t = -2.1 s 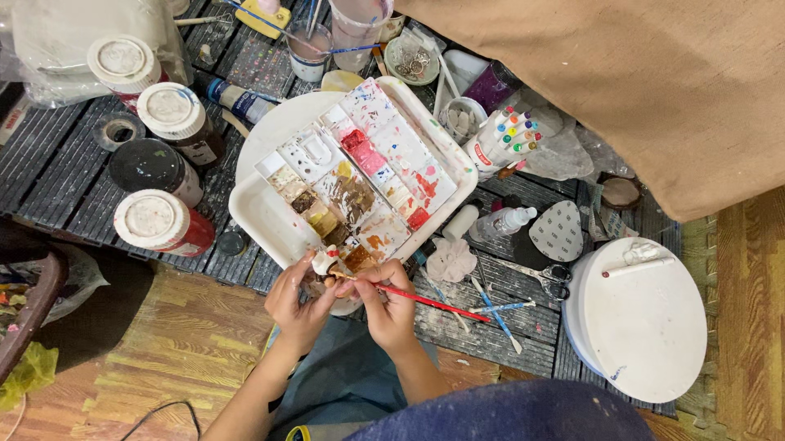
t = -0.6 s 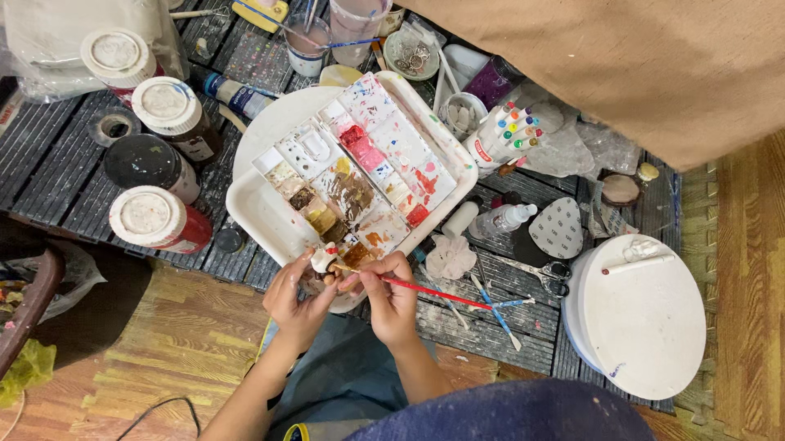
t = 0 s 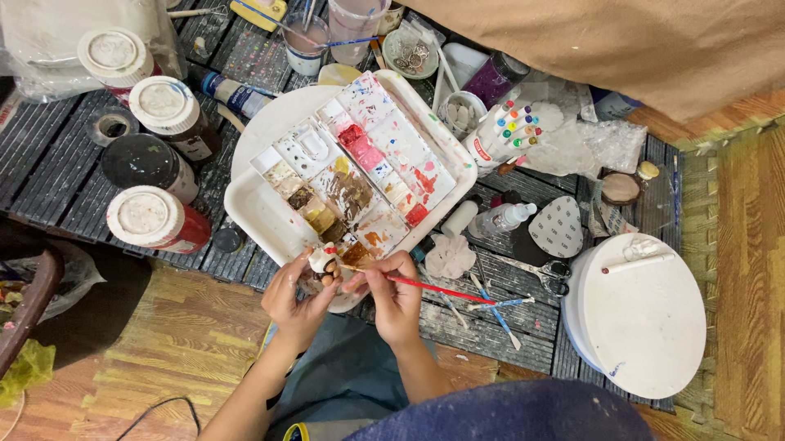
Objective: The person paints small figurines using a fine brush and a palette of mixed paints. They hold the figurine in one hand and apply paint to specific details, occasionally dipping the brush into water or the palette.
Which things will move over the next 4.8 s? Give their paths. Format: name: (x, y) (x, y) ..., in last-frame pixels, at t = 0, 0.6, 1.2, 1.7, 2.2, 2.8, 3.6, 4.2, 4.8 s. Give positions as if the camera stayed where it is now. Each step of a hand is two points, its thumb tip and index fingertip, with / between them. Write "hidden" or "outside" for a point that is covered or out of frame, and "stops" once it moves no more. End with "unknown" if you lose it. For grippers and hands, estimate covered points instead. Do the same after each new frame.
small figurine with white hood and red bow: (325, 262) (325, 262) (322, 270) (332, 273) (335, 274) (329, 274) (329, 271) (341, 278) (350, 285)
red fine paintbrush: (417, 284) (418, 287) (451, 297) (453, 296) (453, 295) (456, 298) (457, 296) (456, 296) (452, 324)
left hand: (338, 273)/(307, 251) (340, 275)/(308, 250) (330, 290)/(306, 254) (339, 297)/(315, 259) (342, 297)/(319, 260) (340, 296)/(318, 257) (343, 294)/(322, 255) (354, 299)/(329, 260) (354, 298)/(334, 272)
right hand: (373, 271)/(374, 273) (365, 275)/(368, 277) (411, 275)/(408, 278) (432, 280)/(421, 282) (429, 285)/(422, 288) (435, 290)/(430, 290) (432, 288)/(427, 292) (434, 288)/(428, 293) (414, 309)/(417, 305)

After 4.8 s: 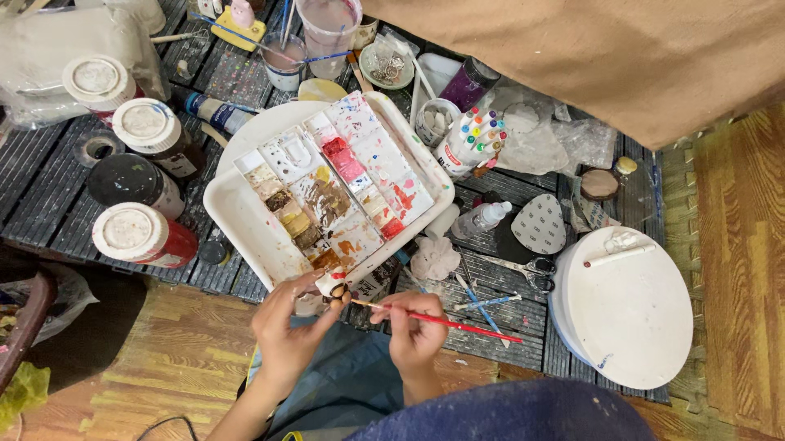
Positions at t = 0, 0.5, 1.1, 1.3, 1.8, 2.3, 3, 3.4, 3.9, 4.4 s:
small figurine with white hood and red bow: (334, 287) (335, 288) (334, 287) (330, 286) (336, 287) (334, 288) (325, 290) (339, 294) (259, 267) (267, 263)
red fine paintbrush: (435, 320) (431, 311) (438, 302) (442, 300) (436, 305) (442, 299) (441, 301) (431, 312) (435, 310) (416, 300)
left hand: (338, 299)/(317, 275) (340, 302)/(320, 276) (338, 301)/(317, 275) (339, 298)/(312, 274) (342, 300)/(319, 274) (340, 301)/(314, 275) (339, 308)/(312, 276) (351, 313)/(326, 273) (281, 279)/(246, 252) (285, 279)/(250, 253)
right hand: (398, 307)/(401, 304) (387, 299)/(391, 299) (405, 291)/(405, 293) (410, 286)/(409, 290) (393, 292)/(395, 292) (407, 286)/(406, 288) (401, 285)/(406, 284) (397, 290)/(390, 284) (431, 289)/(428, 289) (399, 287)/(397, 282)

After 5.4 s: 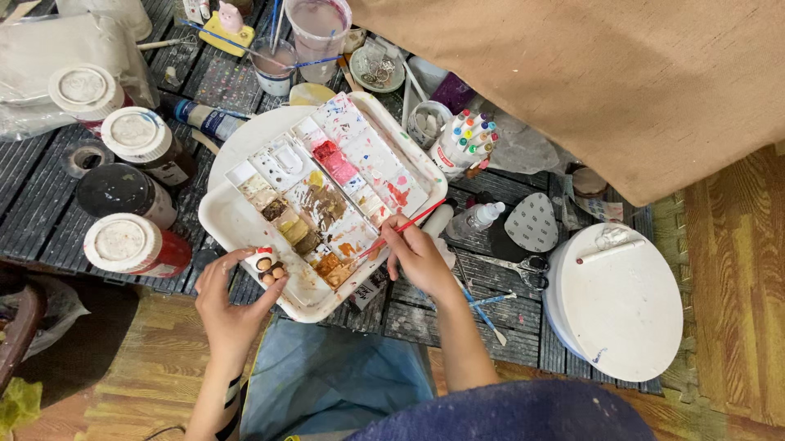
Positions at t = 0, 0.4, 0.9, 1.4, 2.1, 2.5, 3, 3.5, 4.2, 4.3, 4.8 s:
red fine paintbrush: (401, 229) (400, 230) (403, 231) (406, 232) (407, 239) (404, 246) (404, 249) (405, 253) (423, 246) stops
right hand: (387, 230)/(382, 237) (388, 233)/(388, 238) (387, 237)/(387, 242) (392, 235)/(391, 240) (392, 245)/(390, 246) (392, 252)/(390, 251) (393, 255)/(391, 251) (397, 262)/(400, 255) (410, 260)/(413, 254) (410, 256)/(414, 252) (409, 252)/(413, 245)

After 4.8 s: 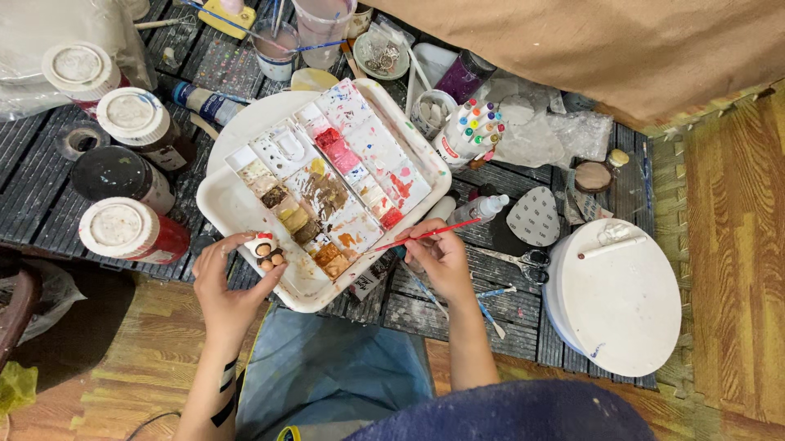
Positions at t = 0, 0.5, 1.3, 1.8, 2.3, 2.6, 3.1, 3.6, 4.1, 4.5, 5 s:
small figurine with white hood and red bow: (266, 251) (265, 252) (265, 251) (267, 254) (270, 256) (297, 269) (357, 299) stops
red fine paintbrush: (421, 236) (442, 228) (444, 226) (453, 274) (462, 318) (450, 314) (448, 313) (446, 304) (450, 299) (448, 297) (442, 297)
left hand: (281, 265)/(249, 240) (281, 265)/(250, 241) (281, 266)/(249, 240) (282, 266)/(248, 245) (285, 271)/(250, 249) (309, 281)/(283, 261) (363, 315)/(346, 293) stops
right hand: (410, 244)/(415, 236) (427, 232)/(431, 225) (432, 229)/(440, 221) (440, 270)/(453, 266) (451, 313)/(458, 308) (439, 310)/(439, 306) (433, 308)/(428, 304) (432, 298)/(427, 294) (440, 294)/(434, 293) (439, 292)/(432, 291) (431, 293)/(426, 292)

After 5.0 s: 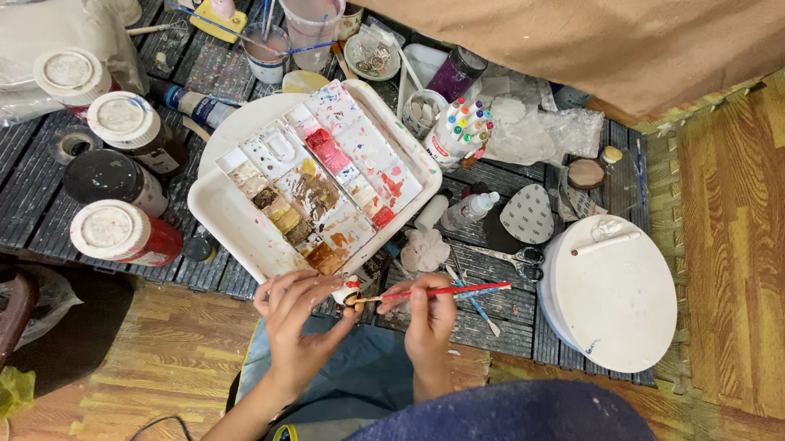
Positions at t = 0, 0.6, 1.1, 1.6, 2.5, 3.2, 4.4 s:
small figurine with white hood and red bow: (347, 294) (348, 293) (347, 293) (340, 293) (350, 298) (357, 302) (357, 314)
red fine paintbrush: (432, 293) (431, 292) (432, 292) (442, 297) (394, 306) (420, 296) (421, 304)
left hand: (354, 309)/(338, 286) (353, 310)/(337, 285) (354, 309)/(337, 284) (355, 314)/(324, 279) (356, 317)/(339, 285) (358, 320)/(350, 292) (361, 337)/(350, 288)
right hand: (421, 288)/(416, 288) (420, 286)/(414, 287) (425, 286)/(419, 286) (438, 291)/(429, 290) (365, 302)/(379, 300) (391, 283)/(410, 288) (395, 282)/(413, 290)

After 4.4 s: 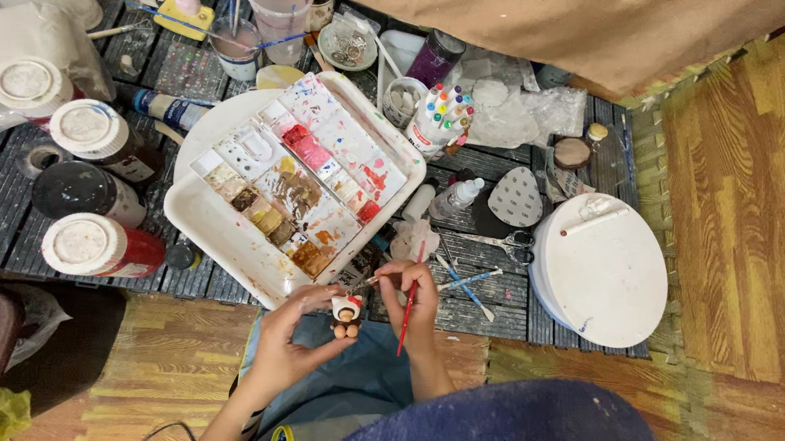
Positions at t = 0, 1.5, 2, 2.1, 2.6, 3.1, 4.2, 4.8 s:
small figurine with white hood and red bow: (346, 315) (358, 306) (333, 295) (333, 297) (282, 302) (208, 288) (228, 290) (229, 288)
red fine paintbrush: (411, 300) (424, 320) (432, 310) (431, 310) (426, 300) (423, 273) (204, 34) (214, 47)
left hand: (352, 338)/(336, 290) (361, 330)/(349, 284) (304, 300)/(344, 281) (304, 297)/(347, 284) (250, 312)/(301, 284) (174, 293)/(224, 268) (194, 298)/(244, 267) (194, 300)/(243, 268)
right hand: (384, 279)/(403, 286) (413, 305)/(402, 304) (439, 306)/(410, 297) (438, 306)/(410, 297) (454, 303)/(424, 291) (416, 245)/(402, 256) (243, 46)/(231, 28) (251, 56)/(250, 56)

